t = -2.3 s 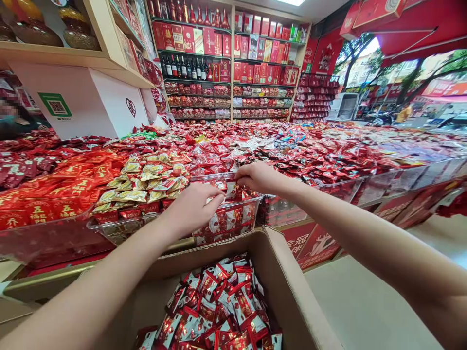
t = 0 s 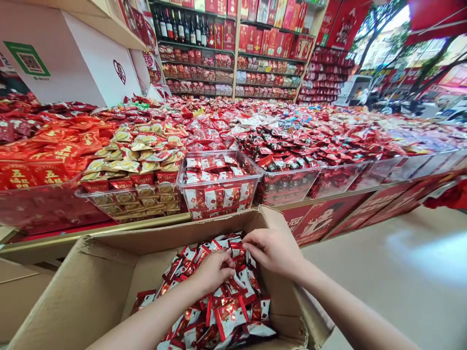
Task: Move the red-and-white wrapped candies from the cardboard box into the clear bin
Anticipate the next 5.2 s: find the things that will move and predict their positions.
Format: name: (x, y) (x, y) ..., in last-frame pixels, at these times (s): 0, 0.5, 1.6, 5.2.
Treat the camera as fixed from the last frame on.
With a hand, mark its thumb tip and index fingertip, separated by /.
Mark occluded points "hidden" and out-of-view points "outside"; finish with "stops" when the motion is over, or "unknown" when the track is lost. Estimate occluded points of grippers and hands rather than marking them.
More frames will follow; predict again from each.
red-and-white wrapped candy: (237, 252) (243, 233) (245, 158) hidden
left hand: (233, 272)/(234, 268) (229, 231)/(226, 222) (230, 172)/(233, 172) (178, 263)/(185, 249)
right hand: (247, 245)/(243, 247) (236, 241)/(236, 244) (255, 147)/(248, 149) unknown

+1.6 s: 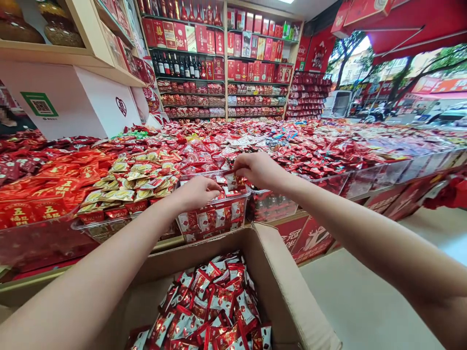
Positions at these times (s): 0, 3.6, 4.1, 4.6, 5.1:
red-and-white wrapped candy: hidden (176, 292) (181, 297) (194, 280) (194, 220)
left hand: (219, 195)/(223, 194) (175, 292)/(183, 275) (178, 312)/(178, 302) (192, 276)/(204, 274) (160, 259)/(171, 247)

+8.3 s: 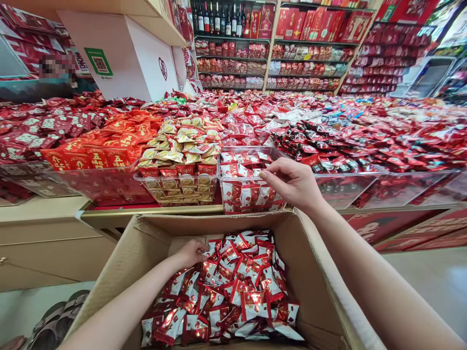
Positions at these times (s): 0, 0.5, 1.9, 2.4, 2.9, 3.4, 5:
red-and-white wrapped candy: (211, 250) (241, 253) (267, 199) (247, 159) (247, 158) (243, 161) hidden
left hand: (211, 253)/(209, 255) (237, 245)/(239, 247) (242, 206)/(244, 195) (233, 174)/(237, 181) (233, 175)/(236, 180) (235, 160)/(237, 162) unknown
right hand: (264, 174)/(267, 180) (234, 227)/(244, 230) (278, 193)/(272, 191) (257, 160)/(250, 157) (252, 174)/(246, 174) (257, 167)/(253, 167) (241, 160)/(240, 159)

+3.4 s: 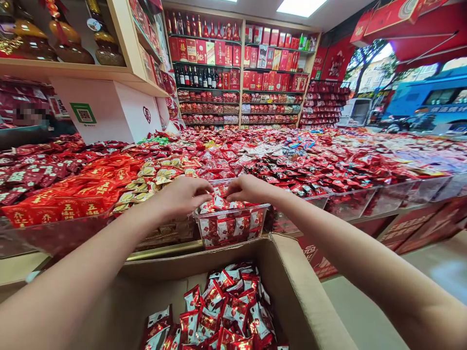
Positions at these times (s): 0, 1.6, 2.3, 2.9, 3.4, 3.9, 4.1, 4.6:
red-and-white wrapped candy: hidden hidden hidden (198, 292) (195, 294) (193, 292) (189, 291) (188, 293)
right hand: (231, 204)/(228, 203) (220, 195)/(220, 193) (204, 202)/(198, 203) (197, 273)/(206, 279) (195, 276)/(202, 283) (198, 269)/(206, 275) (199, 266)/(208, 275) (198, 275)/(203, 277)

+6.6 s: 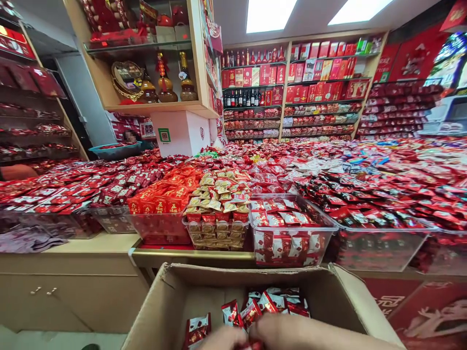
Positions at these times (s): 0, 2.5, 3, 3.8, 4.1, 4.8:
red-and-white wrapped candy: hidden hidden hidden (247, 300) (244, 284) (252, 290)
right hand: outside (286, 197)/(286, 197) (259, 349)/(260, 340) (251, 282)/(256, 290) (254, 271)/(257, 281) (257, 269)/(258, 278)

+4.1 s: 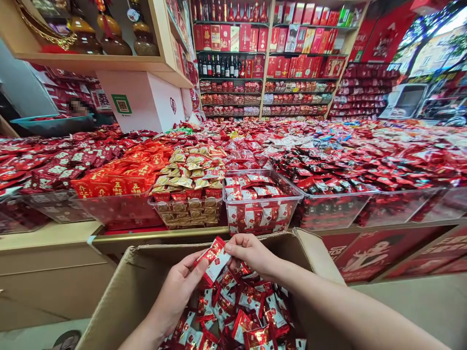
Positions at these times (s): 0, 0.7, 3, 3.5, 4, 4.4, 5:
red-and-white wrapped candy: (214, 261) (222, 264) (247, 181) (246, 181) (247, 182) hidden hidden
red-and-white wrapped candy: (171, 292) (171, 292) (171, 292) (171, 292) (193, 272) (209, 257) (213, 268)
left hand: (209, 259)/(217, 251) (217, 266)/(224, 269) unknown
right hand: (223, 248)/(227, 256) (226, 245)/(228, 253) (251, 185)/(250, 187) (251, 186)/(253, 190) (251, 183)/(253, 187) (221, 253)/(221, 244) (213, 276)/(216, 272)

